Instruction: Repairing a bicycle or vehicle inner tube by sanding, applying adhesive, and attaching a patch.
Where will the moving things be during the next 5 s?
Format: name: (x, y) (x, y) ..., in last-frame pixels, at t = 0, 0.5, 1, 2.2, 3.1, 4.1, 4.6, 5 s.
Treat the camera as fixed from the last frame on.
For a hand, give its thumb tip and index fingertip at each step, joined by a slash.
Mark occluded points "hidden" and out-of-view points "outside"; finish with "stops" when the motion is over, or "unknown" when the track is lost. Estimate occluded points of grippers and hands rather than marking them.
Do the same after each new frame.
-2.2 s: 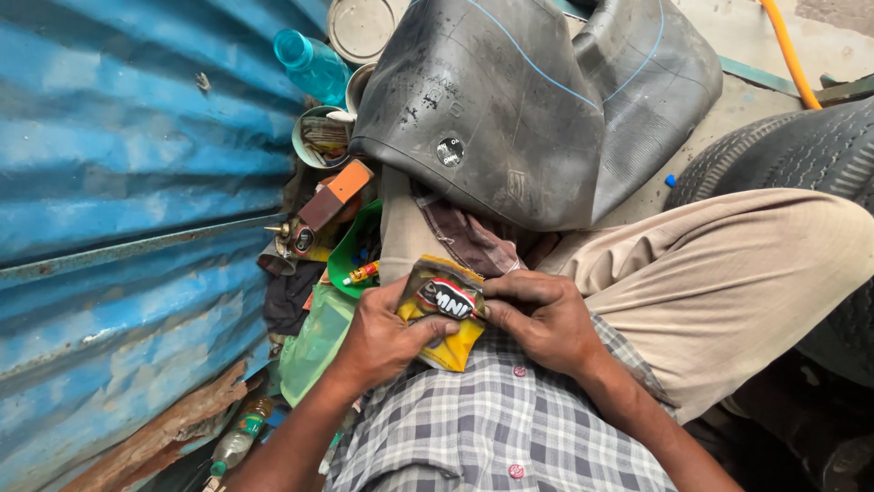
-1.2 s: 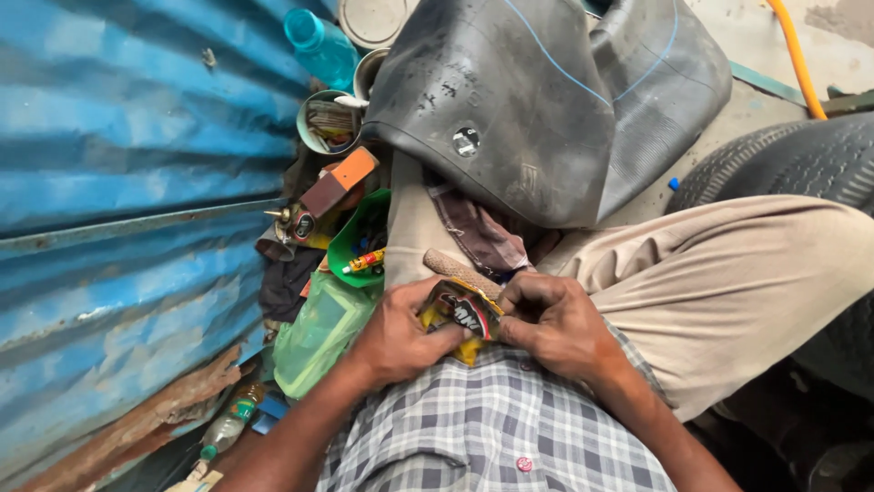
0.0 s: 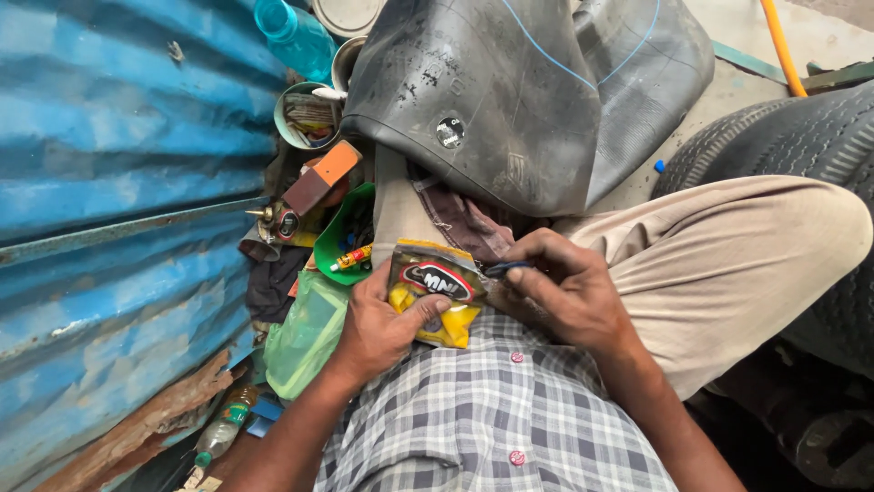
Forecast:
yellow Omni patch packet: (436, 292) (448, 282) (430, 306) (430, 306) (430, 306) (440, 304) (443, 314) (450, 323)
bunch of blue-backed round patches: (505, 268) (506, 264) (492, 275) (466, 258) hidden hidden hidden hidden
left hand: (445, 300)/(436, 275) (478, 295)/(463, 237) (459, 258)/(480, 236) (429, 246)/(452, 228) (391, 243)/(412, 238) (444, 321)/(446, 285) (460, 324)/(462, 298) (460, 339)/(464, 312)
right hand: (517, 277)/(508, 264) (506, 272)/(494, 254) (485, 280)/(499, 280) (512, 259)/(503, 254) (509, 260)/(504, 249) (497, 290)/(502, 285) (487, 308)/(476, 295) (488, 330)/(484, 317)

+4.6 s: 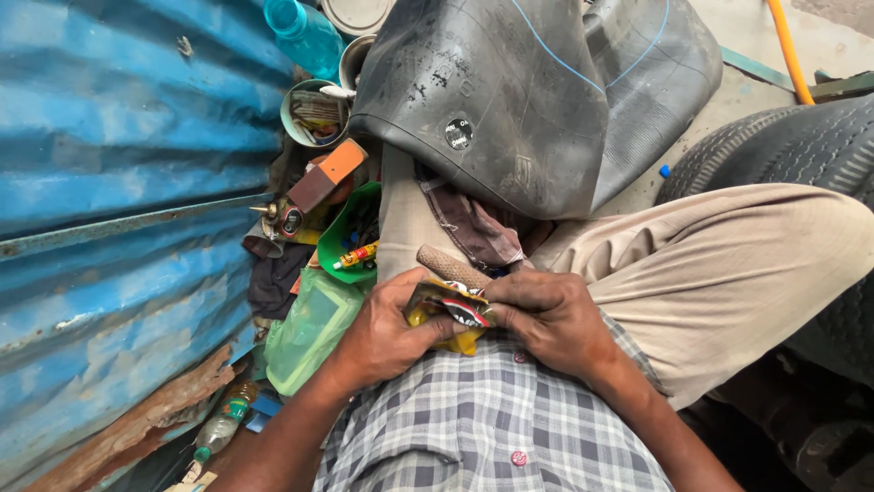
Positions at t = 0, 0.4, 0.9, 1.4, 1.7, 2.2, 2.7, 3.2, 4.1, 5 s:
yellow Omni patch packet: (449, 314) (457, 323) (459, 323) (446, 312) (439, 307) (438, 290) (448, 300) stops
bunch of blue-backed round patches: hidden hidden hidden (498, 291) (493, 277) (509, 267) (516, 253) (488, 257) (458, 273) (468, 256)
left hand: (464, 325)/(466, 299) (463, 340)/(468, 313) (462, 339)/(467, 313) (456, 330)/(461, 300) (451, 316)/(455, 289) (442, 273)/(402, 265) (412, 258)/(412, 248) (412, 249)/(416, 255) (439, 261)/(448, 268) (419, 241)/(440, 239)
right hand: (491, 310)/(480, 296) (491, 331)/(488, 318) (495, 332)/(489, 322) (509, 300)/(502, 294) (504, 290)/(490, 266) (534, 255)/(520, 235) (518, 261)/(515, 234) (506, 258)/(494, 237) (483, 269)/(468, 262) (529, 246)/(512, 219)

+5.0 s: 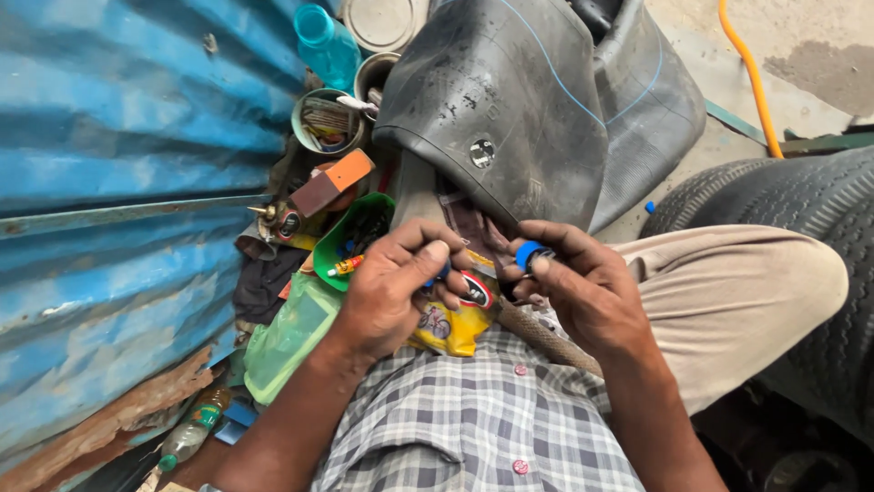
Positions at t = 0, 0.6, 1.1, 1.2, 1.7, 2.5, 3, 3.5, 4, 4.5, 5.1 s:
bunch of blue-backed round patches: (483, 265) (494, 277) (477, 264) (479, 270) (470, 250) (285, 214) (318, 193) (330, 187) (328, 191) (336, 188) (337, 179)
small black round patch: (534, 256) (535, 275) (526, 268) (524, 266) (534, 263) (550, 266) (544, 282) (542, 287) (552, 267) (555, 272) (557, 274)
left hand: (438, 246)/(457, 246) (510, 288)/(502, 278) (475, 256)/(486, 245) (487, 265)/(500, 258) (461, 240)/(462, 240) (287, 190)/(294, 188) (323, 192)/(318, 180) (334, 182)/(326, 174) (323, 192)/(306, 171) (343, 200)/(337, 169) (356, 193)/(337, 160)
right hand: (543, 259)/(527, 232) (525, 277)/(516, 258) (543, 265)/(532, 243) (540, 266)/(530, 243) (554, 264)/(547, 241) (569, 263)/(555, 252) (563, 274)/(551, 265) (561, 276)/(549, 266) (564, 272)/(554, 246) (567, 273)/(555, 252) (563, 275)/(554, 256)

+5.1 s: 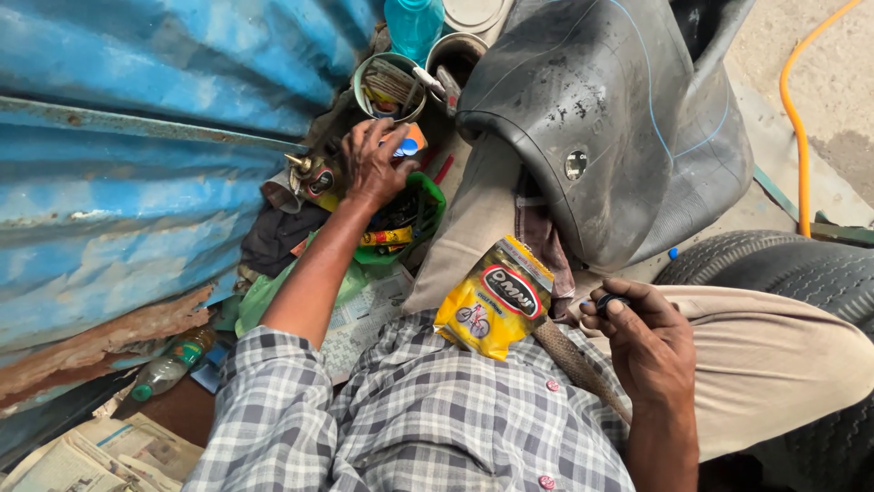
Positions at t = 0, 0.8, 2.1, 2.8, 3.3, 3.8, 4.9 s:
yellow Omni patch packet: (496, 298) (496, 298) (496, 298) (496, 298) (492, 294) (479, 315) hidden
small black round patch: (610, 303) (605, 305) (584, 256) (365, 240) hidden hidden hidden
left hand: (414, 166)/(407, 129) (410, 149)/(402, 127) (341, 155)/(371, 156) (367, 215)/(374, 217) (402, 220)/(412, 217) (476, 336)/(477, 264) (288, 131)/(276, 121)
right hand: (619, 305)/(611, 285) (611, 306)/(604, 286) (603, 269)/(599, 236) (591, 284)/(588, 265) (552, 292)/(567, 258) (508, 326)/(509, 314) (613, 292)/(620, 274)

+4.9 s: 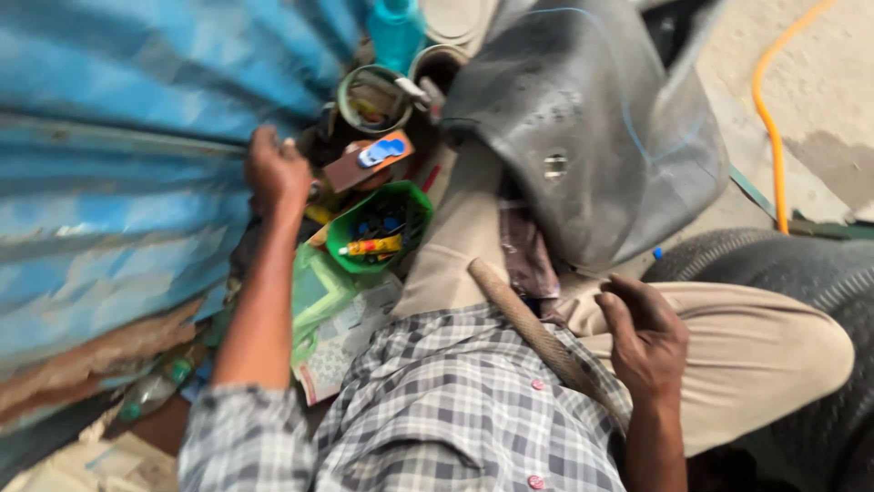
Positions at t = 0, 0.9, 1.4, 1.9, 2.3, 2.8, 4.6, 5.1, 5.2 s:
large black rubber inner tube: (594, 131) (673, 127) (837, 131) (808, 153) (776, 136) (821, 118) outside outside outside
left hand: (290, 139)/(279, 129) (533, 109)/(556, 82) unknown
right hand: (610, 296)/(617, 279) (662, 260)/(680, 212) outside outside (830, 199)/outside outside outside unknown

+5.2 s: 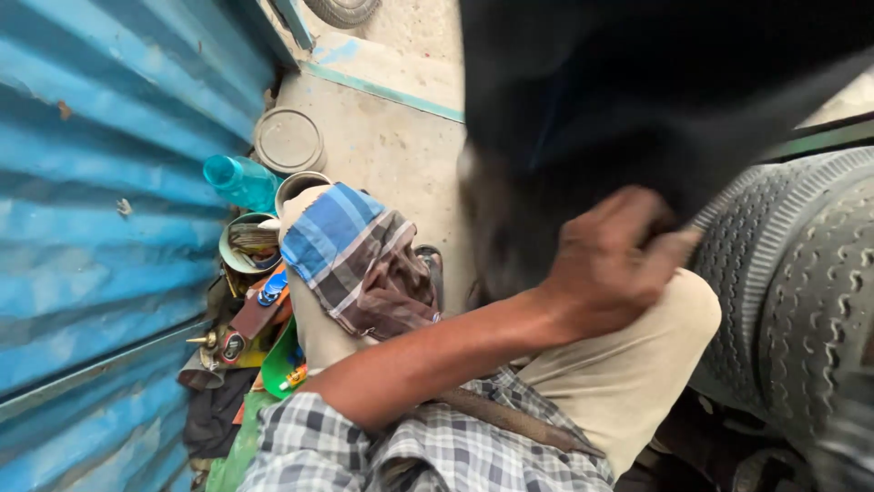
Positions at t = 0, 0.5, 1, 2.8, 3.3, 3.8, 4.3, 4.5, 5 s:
large black rubber inner tube: (628, 116) (462, 196) (462, 179) (566, 91) (437, 175) (445, 189) (425, 201) stops
left hand: (686, 233)/(657, 234) (421, 185)/(420, 185) (425, 183)/(418, 186) (375, 84)/(375, 80) (395, 209)/(388, 218) (376, 239)/(384, 248) (389, 283)/(385, 252) (397, 270)/(394, 240) (384, 274)/(368, 248)

